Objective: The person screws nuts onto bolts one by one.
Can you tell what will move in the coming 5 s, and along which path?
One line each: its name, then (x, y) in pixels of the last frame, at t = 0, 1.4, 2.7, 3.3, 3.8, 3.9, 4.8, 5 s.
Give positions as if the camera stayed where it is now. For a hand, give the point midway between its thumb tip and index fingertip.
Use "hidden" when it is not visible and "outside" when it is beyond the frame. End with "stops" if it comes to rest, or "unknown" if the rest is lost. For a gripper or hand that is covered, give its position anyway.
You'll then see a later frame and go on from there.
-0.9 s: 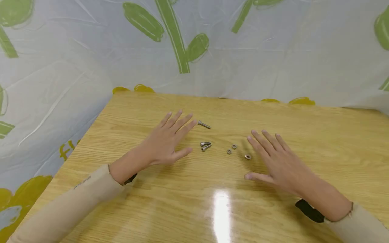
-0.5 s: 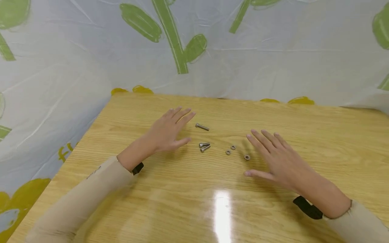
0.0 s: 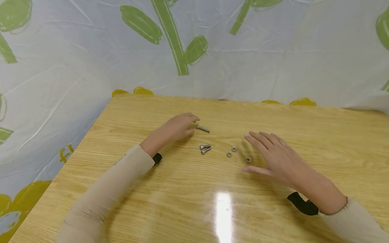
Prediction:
long silver bolt: (203, 129) (207, 125) (224, 141) (227, 142) stops
large silver hex nut: (248, 159) (248, 159) (253, 149) (258, 138) (249, 137) (247, 139) (241, 143) (242, 142)
left hand: (204, 124) (207, 128) (224, 143) (226, 144) stops
right hand: (251, 153) (256, 160) (255, 149) (260, 137) (251, 138) (249, 140) (246, 144) (247, 145)

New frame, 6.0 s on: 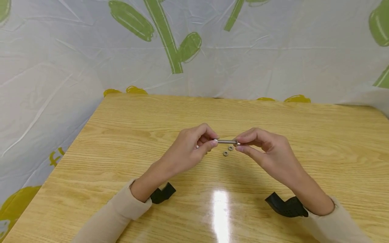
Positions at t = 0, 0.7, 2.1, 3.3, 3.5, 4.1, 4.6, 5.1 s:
right hand: (244, 150) (245, 150) (247, 141) (247, 148) (248, 147) (246, 146) (248, 148) (246, 143)

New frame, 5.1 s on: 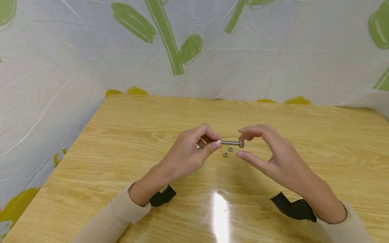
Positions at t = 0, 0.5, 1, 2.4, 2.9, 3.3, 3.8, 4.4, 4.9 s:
right hand: (246, 144) (247, 148) (247, 142) (238, 143) (238, 147) (242, 147) stops

